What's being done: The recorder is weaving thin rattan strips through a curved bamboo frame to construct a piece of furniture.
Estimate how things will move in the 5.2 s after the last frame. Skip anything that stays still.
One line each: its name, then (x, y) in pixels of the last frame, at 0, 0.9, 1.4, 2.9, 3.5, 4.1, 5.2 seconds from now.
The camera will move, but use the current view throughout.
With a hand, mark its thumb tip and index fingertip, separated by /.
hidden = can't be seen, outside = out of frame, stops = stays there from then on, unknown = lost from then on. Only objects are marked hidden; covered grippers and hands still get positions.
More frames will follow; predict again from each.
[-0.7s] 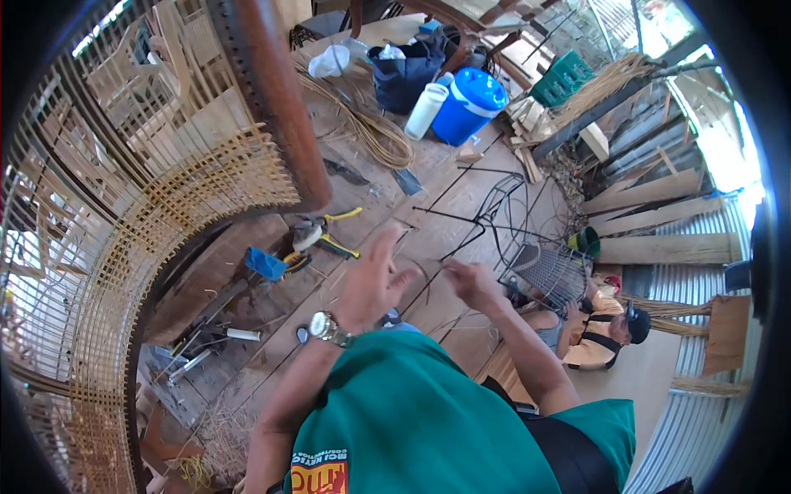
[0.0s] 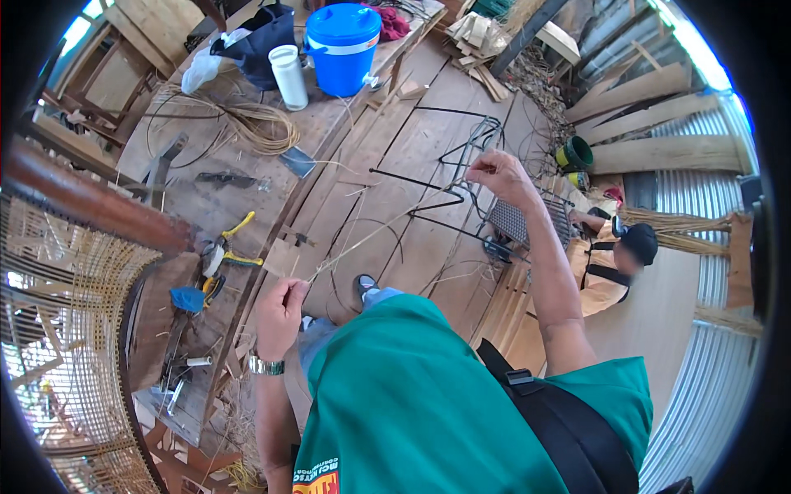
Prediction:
thin rattan strip: (381, 227) (257, 218) (163, 307) (179, 269) (167, 268) (165, 259) (180, 257)
yellow and green handled cutters: (235, 245) (235, 245) (235, 245) (204, 206) (209, 302) (167, 314) (162, 328)
left hand: (283, 287)/(280, 287) (232, 262)/(241, 263) (163, 329)/(166, 319) (160, 332)/(166, 326) (168, 348)/(174, 347) (165, 348)/(169, 344) (162, 347)/(166, 348)
right hand: (447, 180)/(451, 175) (296, 155)/(304, 160) (149, 313)/(146, 304) (168, 245)/(171, 240) (175, 345)/(173, 341) (160, 342)/(156, 325) (139, 320)/(130, 315)

